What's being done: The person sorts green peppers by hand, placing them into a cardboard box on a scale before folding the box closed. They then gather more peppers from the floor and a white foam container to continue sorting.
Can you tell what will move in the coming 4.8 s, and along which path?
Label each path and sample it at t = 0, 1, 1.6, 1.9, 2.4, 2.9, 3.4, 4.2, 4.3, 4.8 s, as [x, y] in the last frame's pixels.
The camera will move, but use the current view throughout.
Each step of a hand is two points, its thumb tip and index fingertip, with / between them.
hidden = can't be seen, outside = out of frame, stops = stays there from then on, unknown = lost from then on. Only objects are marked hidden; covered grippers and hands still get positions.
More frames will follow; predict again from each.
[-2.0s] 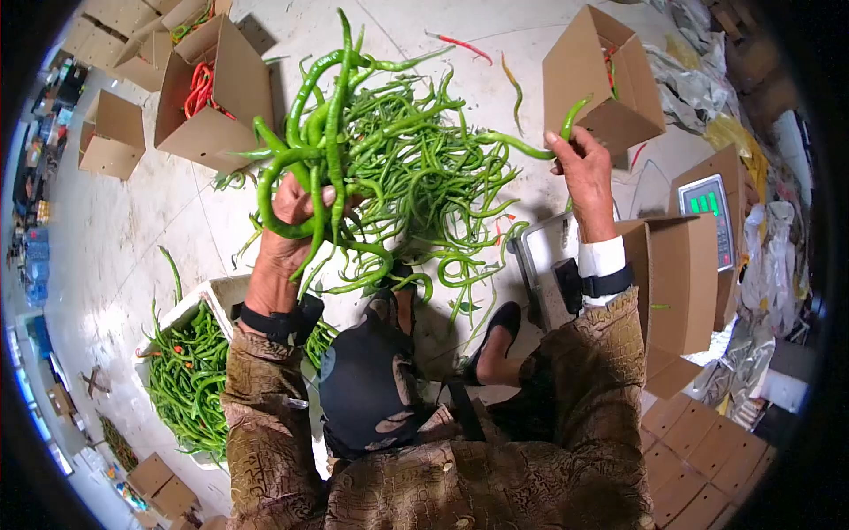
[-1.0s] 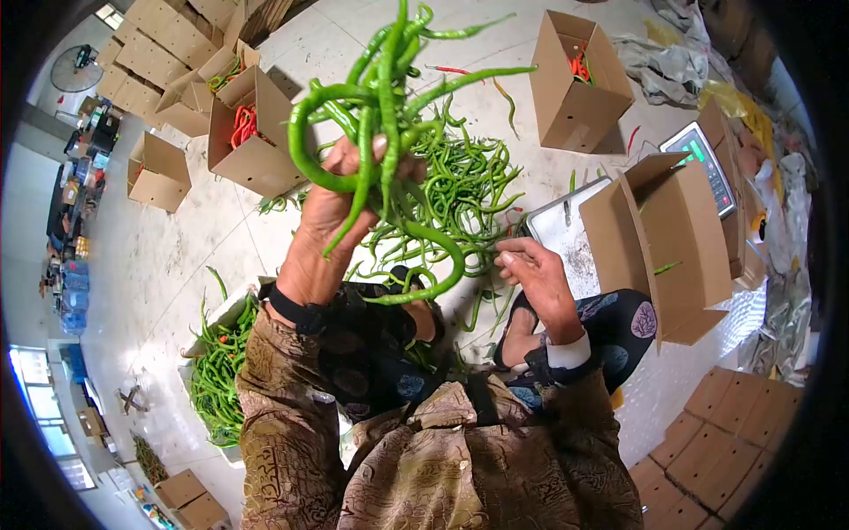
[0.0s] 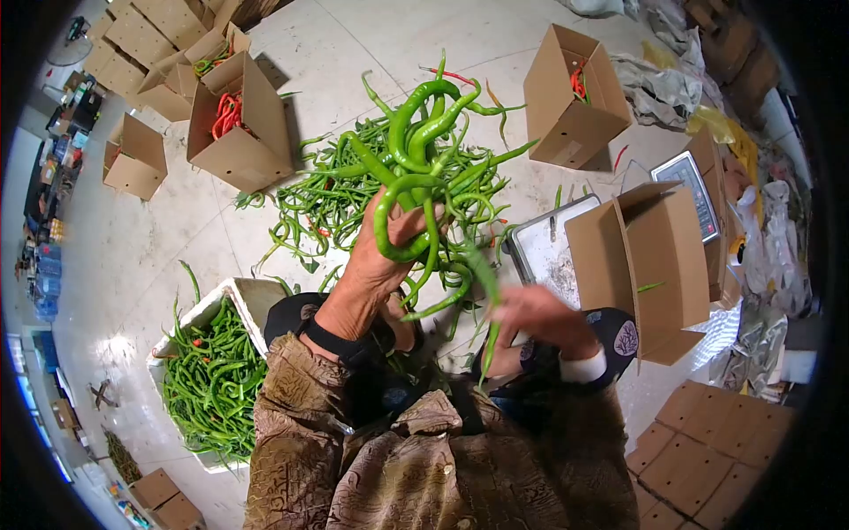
bunch of green peppers: [418, 166] [431, 195] [401, 184] [447, 193] [431, 194] [419, 192] [430, 204] [446, 194] [464, 197] [509, 221]
curled green peppers: hidden [546, 207] [516, 268] [485, 272] [563, 260] [470, 311] [486, 297] [681, 271] [658, 283] [653, 300]
left hand: [435, 211]/[430, 183] [443, 217]/[446, 191] [424, 198]/[413, 184] [468, 227]/[454, 206] [435, 210]/[440, 191] [430, 200]/[433, 192] [434, 199]/[441, 199] [463, 213]/[451, 190] [479, 222]/[466, 189] [501, 263]/[500, 225]
right hand: [506, 299]/[502, 302] [546, 225]/[541, 217] [517, 298]/[512, 290] [471, 262]/[463, 260] [571, 241]/[569, 234] [457, 309]/[450, 292] [480, 293]/[470, 275] [680, 283]/[693, 271] [659, 286]/[668, 273] [526, 239]/[515, 215]

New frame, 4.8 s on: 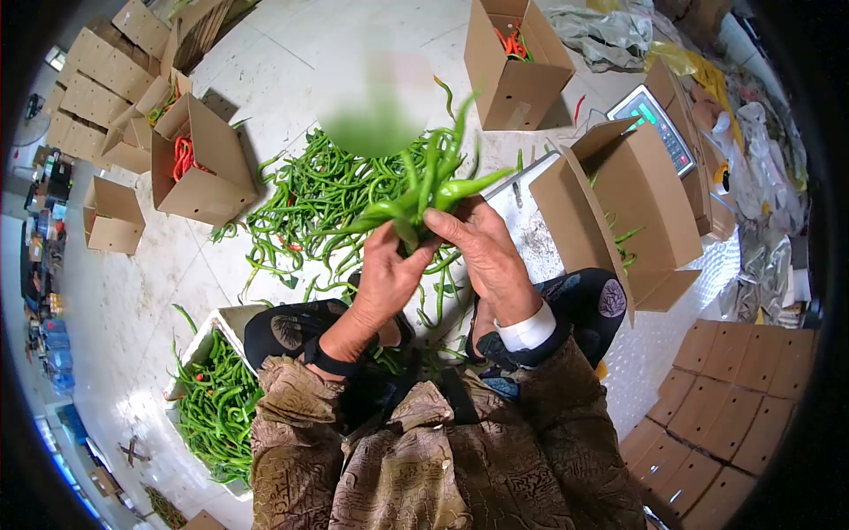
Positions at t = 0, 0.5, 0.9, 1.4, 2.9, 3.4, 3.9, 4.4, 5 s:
bunch of green peppers: [427, 196] [432, 198] [386, 191] [420, 205] [525, 234] [528, 253] [530, 261] [516, 278] [499, 280]
hooked green pepper: hidden hidden hidden hidden hidden hidden [449, 304] [443, 287] [470, 257]
left hand: [433, 240]/[425, 202] [399, 241]/[406, 185] [400, 218]/[387, 178] [426, 231]/[423, 197] [425, 264]/[417, 245] [430, 275]/[426, 269] [436, 325]/[436, 324] [433, 314]/[442, 299] [296, 233]/[299, 211]
right hand: [439, 210]/[432, 189] [441, 203]/[442, 208] [474, 288]/[471, 280] [447, 197]/[426, 200] [511, 236]/[505, 224] [510, 259]/[510, 253] [517, 260]/[518, 259] [507, 285]/[503, 277] [485, 290]/[482, 273]

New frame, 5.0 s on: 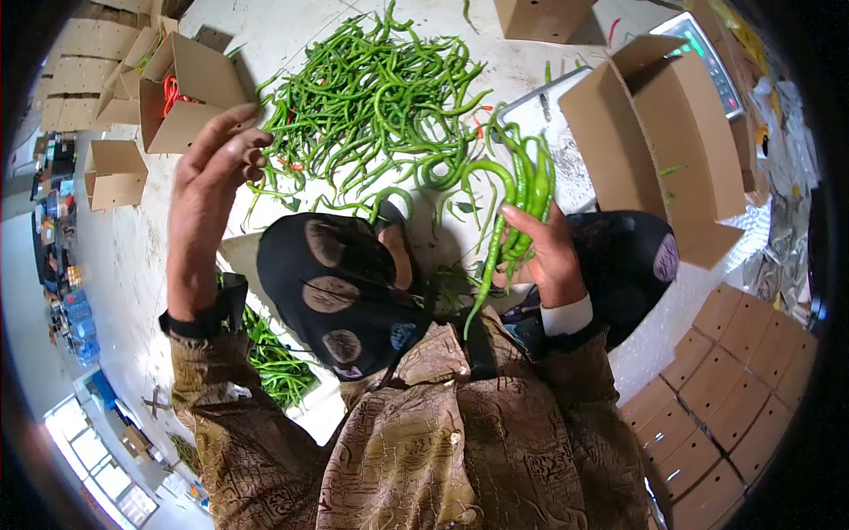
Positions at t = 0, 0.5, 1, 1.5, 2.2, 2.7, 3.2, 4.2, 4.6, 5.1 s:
bunch of green peppers: [524, 199] [499, 192] [490, 183] [496, 184] [511, 183] [517, 182] [551, 177] [555, 216] [604, 196] [686, 193]
hooked green pepper: [488, 167] [478, 170] [469, 158] [474, 168] [490, 157] [496, 155] [522, 139] hidden hidden hidden
curved green pepper: [393, 192] [394, 189] [392, 153] [471, 206] [472, 198] [477, 202] [496, 207] hidden hidden hidden
few long green peppers: hidden hidden hidden hidden [412, 138] [367, 97] [339, 68] [524, 148] [606, 151] hidden
left hand: [253, 141]/[264, 117] [382, 201]/[372, 193] [389, 163]/[392, 165] [454, 202]/[454, 196] [407, 147]/[417, 143] [351, 122]/[363, 108] [321, 81]/[332, 73] [473, 217]/[489, 158] [554, 299]/[598, 255] [458, 281]/[463, 260]
right hand: [505, 210]/[503, 188] [487, 194]/[493, 191] [477, 182]/[481, 173] [482, 184]/[490, 176] [499, 181]/[511, 170] [505, 184]/[516, 167] [537, 184]/[545, 162] [556, 226]/[554, 184] [597, 233]/[587, 180] [704, 202]/[691, 162]

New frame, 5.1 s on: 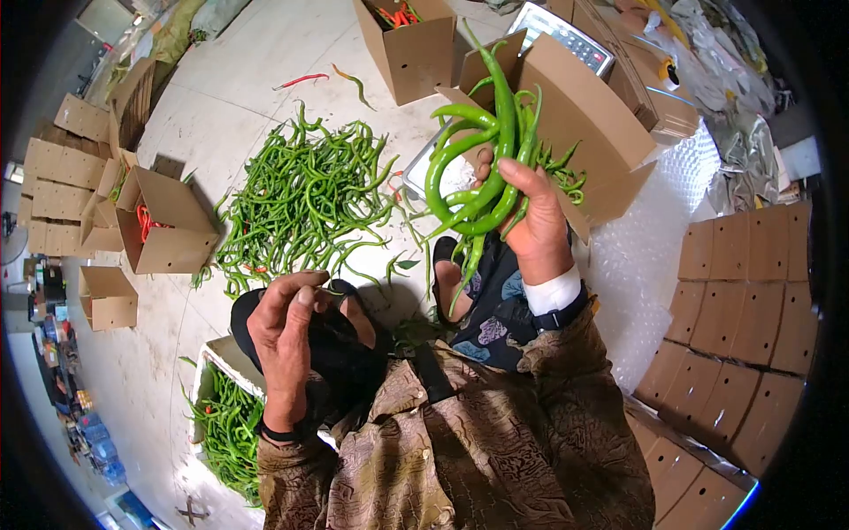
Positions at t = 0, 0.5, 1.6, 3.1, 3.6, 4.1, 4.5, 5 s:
bunch of green peppers: [494, 166] [602, 94] hidden hidden hidden hidden hidden hidden
handful of green peppers: hidden hidden hidden [351, 238] [379, 213] [397, 238] [394, 238] [369, 231]
left hand: [308, 291]/[319, 282] [227, 279]/[237, 269] [310, 212]/[303, 213] [292, 257]/[287, 255] [337, 264]/[333, 260] [364, 281]/[365, 282] [348, 235]/[346, 229] [322, 210]/[313, 211]
right hand: [508, 162]/[494, 138] [606, 86]/[603, 69] [364, 223]/[368, 218] [340, 243]/[340, 245] [370, 230]/[369, 228] [387, 239]/[390, 242] [385, 240]/[389, 244] [362, 242]/[368, 239]

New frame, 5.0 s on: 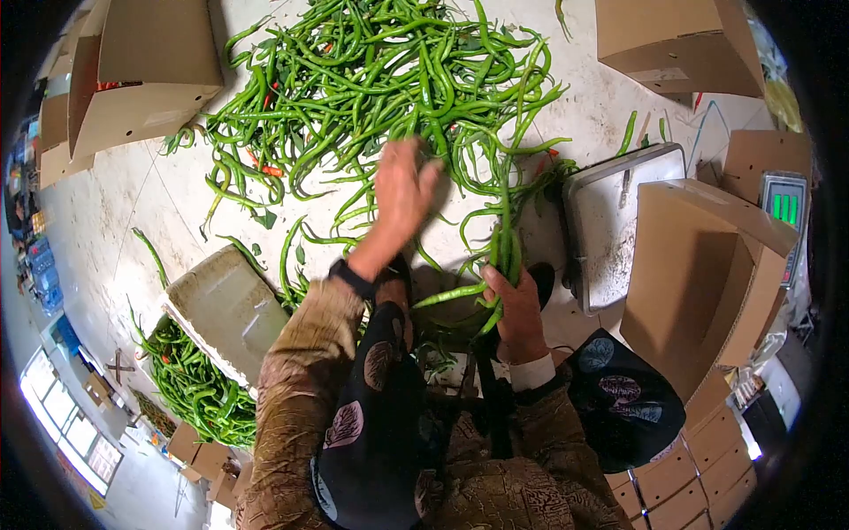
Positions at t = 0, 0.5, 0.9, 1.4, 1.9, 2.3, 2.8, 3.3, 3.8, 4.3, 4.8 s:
handful of green peppers: [501, 258] [524, 247] [524, 246] [519, 250] [530, 247] [525, 246] [513, 248] [502, 241] [548, 249] [784, 359] hidden
slender green pepper: hidden [417, 213] [442, 219] [514, 242] hidden hidden hidden hidden hidden hidden hidden
pair of long green peppers: hidden hidden hidden hidden [446, 140] [447, 237] [444, 243] [468, 253] hidden hidden hidden
left hand: [438, 166]/[419, 155] [414, 193]/[420, 189] [442, 227]/[459, 215] [509, 262]/[506, 248] [453, 154]/[450, 158] [447, 254]/[466, 245] [448, 271]/[463, 265] [430, 294]/[437, 277] [341, 336]/[337, 330] [348, 368]/[343, 362] [350, 269]/[345, 250]
right hand: [486, 277]/[489, 263] [512, 257]/[506, 249] [509, 259]/[504, 245] [515, 253]/[510, 247] [518, 253]/[516, 245] [512, 256]/[509, 247] [497, 255]/[493, 248] [489, 253]/[486, 228] [541, 263]/[524, 237] [766, 363]/[779, 349] [506, 407]/[518, 368]

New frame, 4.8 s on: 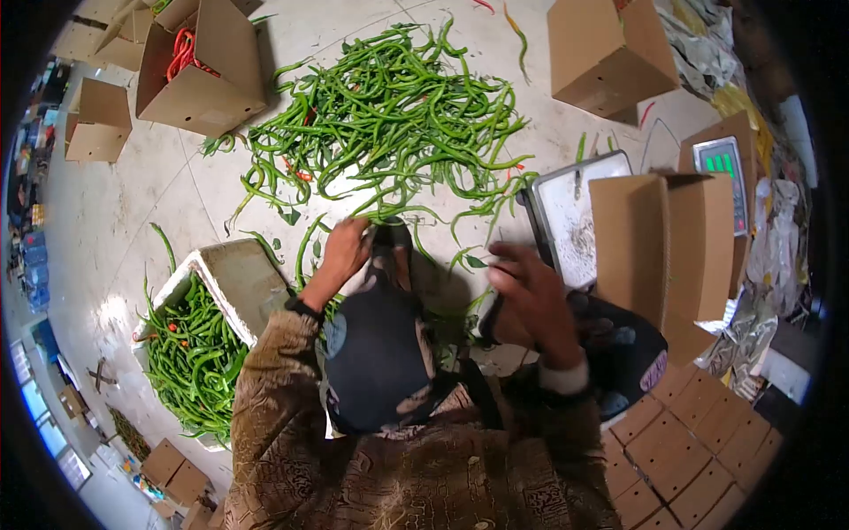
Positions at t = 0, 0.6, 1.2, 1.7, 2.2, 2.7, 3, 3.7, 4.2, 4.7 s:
bundle of green peppers: hidden hidden hidden [418, 72] [450, 130] [501, 151] [500, 158] [478, 152] [465, 162] [463, 169]
thick curved green peppers: hidden hidden hidden hidden hidden hidden hidden [406, 52] [358, 148] [323, 128]
left hand: [369, 237]/[366, 222] [365, 131]/[375, 116] [377, 99]/[370, 79] [391, 88]/[394, 67] [443, 152]/[441, 128] [417, 91]/[426, 79] [372, 90]/[371, 81] [379, 54]/[385, 41] [333, 148]/[340, 126] [308, 138]/[304, 129]
right hand: [499, 276]/[502, 249] [494, 177]/[495, 157] [447, 183]/[456, 183] [496, 143]/[494, 150] [444, 139]/[442, 135] [505, 144]/[502, 148] [501, 158]/[496, 159] [472, 164]/[469, 160] [462, 172]/[460, 170] [457, 186]/[456, 182]

